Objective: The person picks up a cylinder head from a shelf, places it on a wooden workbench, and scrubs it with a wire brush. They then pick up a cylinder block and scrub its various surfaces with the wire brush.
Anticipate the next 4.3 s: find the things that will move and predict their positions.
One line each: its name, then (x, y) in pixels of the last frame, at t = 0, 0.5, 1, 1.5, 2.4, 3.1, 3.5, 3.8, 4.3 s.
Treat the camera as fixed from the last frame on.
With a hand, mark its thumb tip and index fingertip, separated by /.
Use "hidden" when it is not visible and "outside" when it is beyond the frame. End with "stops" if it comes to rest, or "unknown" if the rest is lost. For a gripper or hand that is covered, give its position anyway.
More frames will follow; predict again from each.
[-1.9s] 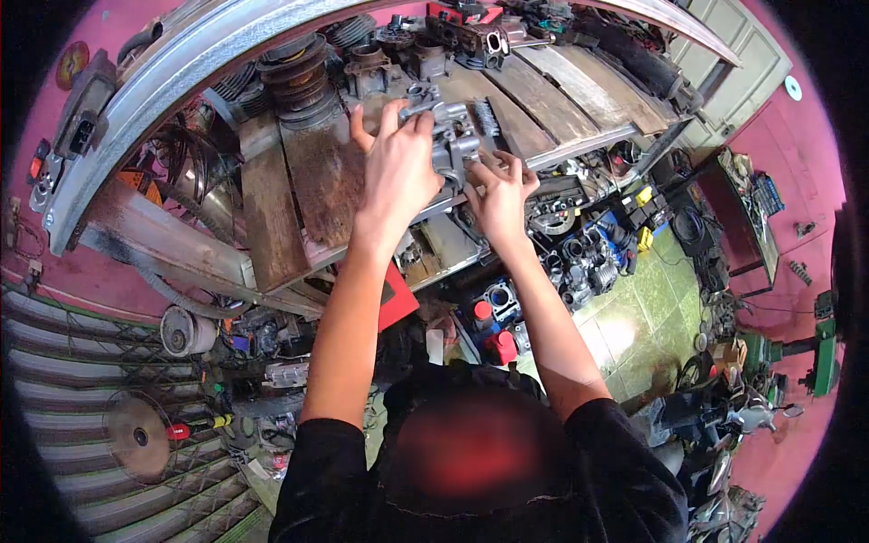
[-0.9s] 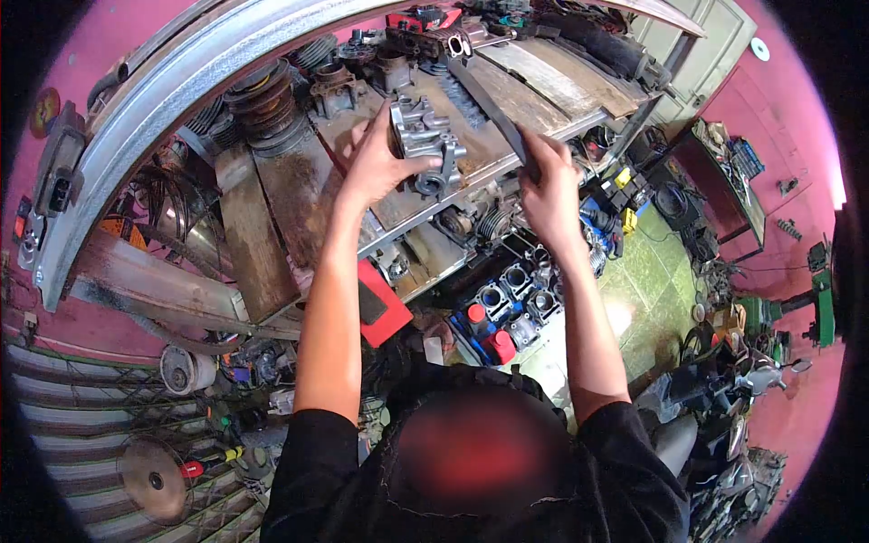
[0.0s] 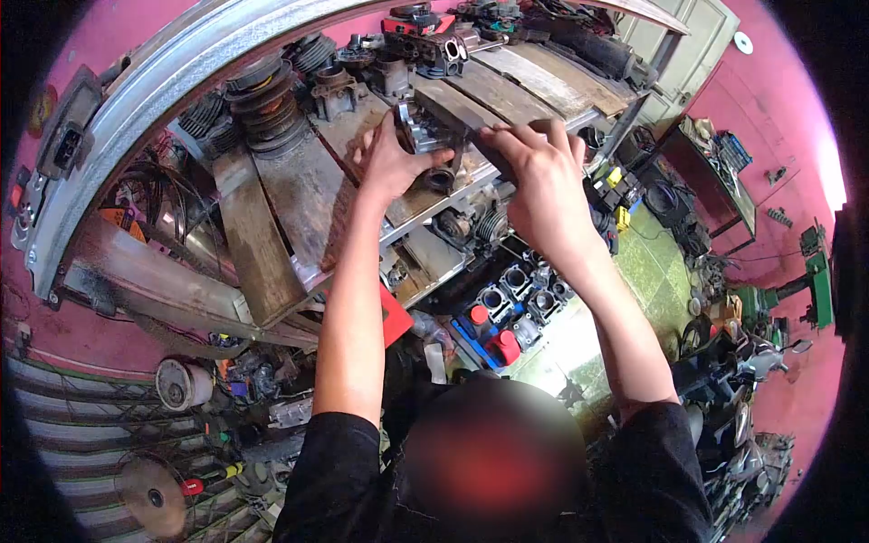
long-handled wire brush: (475, 133) (458, 125) (436, 99) (441, 97) (480, 157) (532, 180) (535, 184) (542, 180) (509, 149)
left hand: (454, 162)/(402, 111) (450, 161)/(406, 115) (455, 160)/(411, 114) (444, 156)/(406, 114) (443, 157)/(400, 120) (427, 191)/(429, 122) (424, 168)/(425, 109) (434, 162)/(419, 103) (459, 149)/(415, 98)
right hand: (520, 174)/(490, 135) (486, 166)/(472, 139) (471, 137)/(449, 108) (477, 126)/(453, 96) (524, 217)/(499, 167) (562, 253)/(554, 205) (563, 255)/(556, 208) (569, 252)/(563, 202) (550, 239)/(536, 178)

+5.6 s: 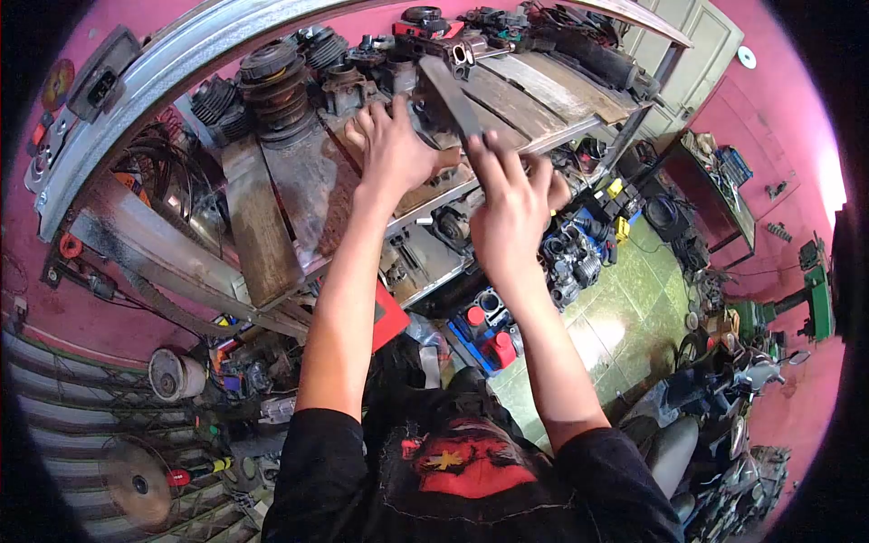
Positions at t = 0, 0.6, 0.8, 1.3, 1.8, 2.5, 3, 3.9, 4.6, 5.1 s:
grey metal cylinder block: (432, 136) (432, 132) (436, 133) (443, 128) (430, 120) (448, 118) (453, 116) (454, 114) (440, 133) (438, 133)
long-handled wire brush: (464, 122) (478, 141) (511, 153) (558, 187) (566, 202) (582, 219) (584, 222) (575, 217) (529, 123) (461, 91)
left hand: (455, 155)/(399, 96) (451, 147)/(397, 89) (452, 151)/(402, 92) (463, 128)/(414, 78) (441, 96)/(410, 75) (464, 99)/(458, 84) (441, 141)/(460, 79) (443, 144)/(443, 89) (456, 137)/(411, 98) (448, 147)/(401, 105)
right hand: (500, 191)/(479, 139) (506, 216)/(492, 164) (532, 241)/(530, 178) (574, 265)/(576, 208) (586, 277)/(585, 224) (599, 283)/(598, 239) (596, 288)/(599, 241) (591, 279)/(592, 237) (565, 202)/(555, 141) (494, 132)/(470, 94)

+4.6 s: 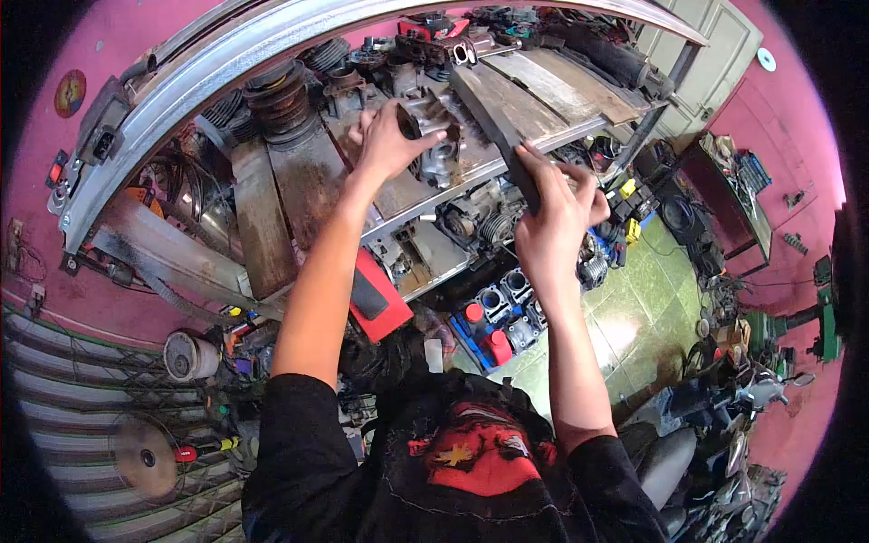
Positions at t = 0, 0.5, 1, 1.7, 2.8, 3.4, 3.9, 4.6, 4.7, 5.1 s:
grey metal cylinder block: (429, 138) (428, 138) (425, 140) (425, 142) (428, 146) (436, 138) (439, 142) (417, 125) stops
long-handled wire brush: (501, 133) (443, 99) (464, 112) (436, 93) (459, 112) (508, 184) (514, 177) (494, 159) (492, 156) (460, 122)
left hand: (443, 142)/(401, 103) (436, 152)/(394, 110) (434, 156)/(403, 114) (436, 156)/(403, 115) (434, 158)/(394, 109) (433, 153)/(415, 99) (428, 183)/(433, 116) (422, 160)/(394, 95) (428, 158)/(393, 96) (440, 144)/(377, 111)
right hand: (539, 211)/(525, 151) (476, 138)/(452, 101) (497, 145)/(477, 117) (468, 124)/(443, 94) (486, 157)/(466, 113) (537, 253)/(527, 203) (538, 248)/(531, 200) (520, 235)/(512, 184) (520, 232)/(511, 180) (494, 188)/(474, 136)

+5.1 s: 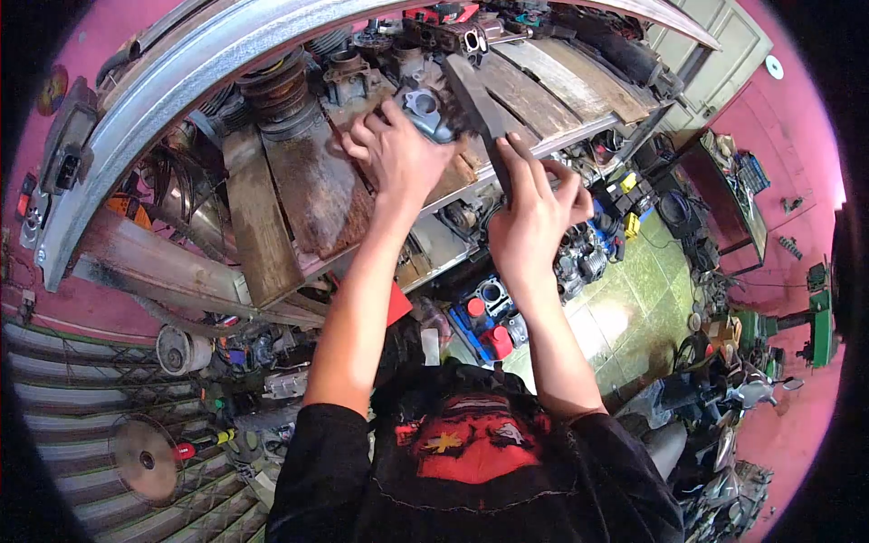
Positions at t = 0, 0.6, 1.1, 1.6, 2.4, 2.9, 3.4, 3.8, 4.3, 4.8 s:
grey metal cylinder block: (426, 118) (428, 121) (426, 116) (425, 119) (424, 120) (425, 118) (442, 121) (437, 141) (411, 143) (400, 140)
long-handled wire brush: (489, 125) (470, 107) (478, 138) (480, 146) (476, 124) (476, 120) (558, 185) (550, 186) (508, 174) (466, 146)
left hand: (457, 142)/(390, 103) (426, 150)/(407, 70) (436, 146)/(411, 81) (439, 144)/(402, 84) (438, 142)/(403, 84) (439, 143)/(402, 85) (446, 138)/(404, 82) (448, 127)/(385, 127) (415, 114)/(365, 131) (411, 139)/(360, 111)
right hand: (521, 199)/(505, 142) (493, 176)/(482, 121) (490, 219)/(492, 159) (494, 224)/(493, 168) (493, 186)/(489, 135) (493, 182)/(489, 133) (570, 267)/(575, 214) (569, 260)/(569, 212) (533, 254)/(528, 198) (505, 210)/(485, 159)

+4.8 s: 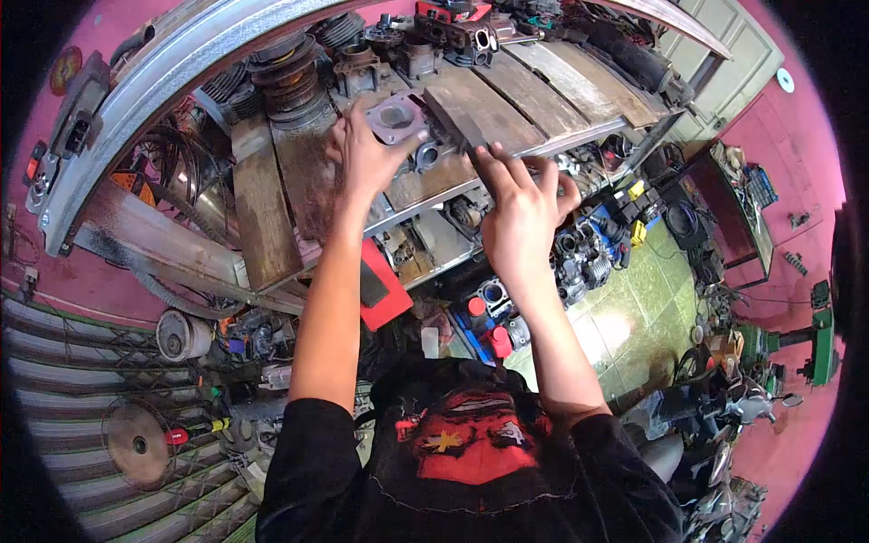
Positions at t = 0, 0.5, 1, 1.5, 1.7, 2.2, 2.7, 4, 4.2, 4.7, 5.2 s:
long-handled wire brush: (470, 137) (391, 149) (379, 130) (369, 115) (336, 154) (337, 145) (263, 187) (471, 147) (470, 153) (408, 181) (408, 181)
left hand: (417, 131)/(367, 102) (417, 146)/(375, 106) (415, 146)/(376, 103) (417, 146)/(377, 102) (417, 145)/(380, 103) (415, 140)/(383, 106) (417, 142)/(393, 112) (412, 153)/(375, 116) (405, 180)/(367, 130) (383, 173)/(370, 143) (372, 161)/(372, 137)
right hand: (506, 203)/(488, 151) (477, 151)/(454, 117) (471, 124)/(446, 96) (474, 114)/(456, 91) (493, 165)/(463, 128) (470, 136)/(447, 99) (434, 132)/(403, 109) (512, 163)/(515, 140) (506, 163)/(516, 134) (439, 166)/(442, 111) (435, 176)/(445, 125)

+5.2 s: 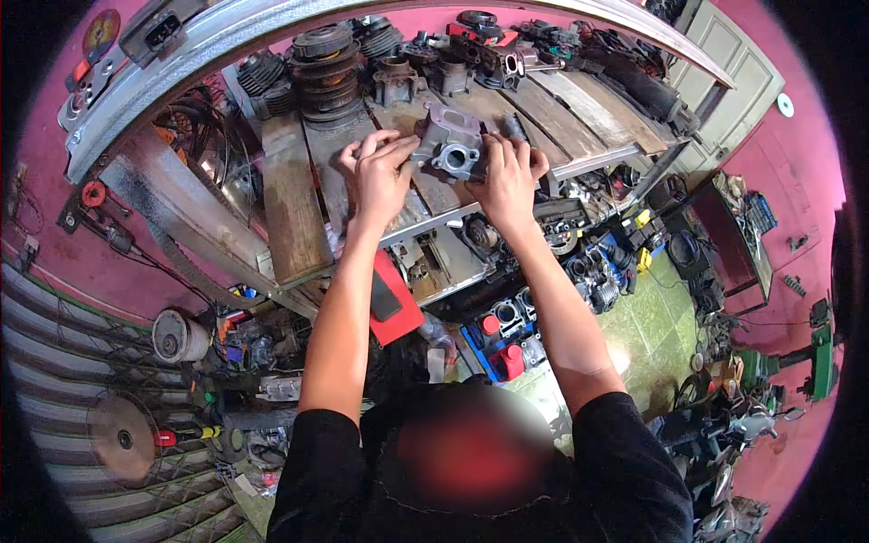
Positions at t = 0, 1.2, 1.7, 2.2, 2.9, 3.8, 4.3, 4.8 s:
grey metal cylinder block: (451, 144) (363, 186) (379, 191) (385, 188) (374, 184) (371, 187) (361, 190) (351, 154)
left hand: (414, 164)/(417, 140) (357, 122)/(360, 121) (385, 123)/(378, 126) (404, 109)/(388, 113) (379, 196)/(354, 146) (381, 186)/(324, 174) (364, 206)/(334, 161) (353, 178)/(335, 131)
right hand: (471, 185)/(487, 136) (383, 182)/(406, 203) (397, 196)/(414, 145) (404, 194)/(421, 146) (403, 197)/(396, 144) (406, 170)/(368, 145) (389, 215)/(371, 168) (376, 171)/(362, 133)

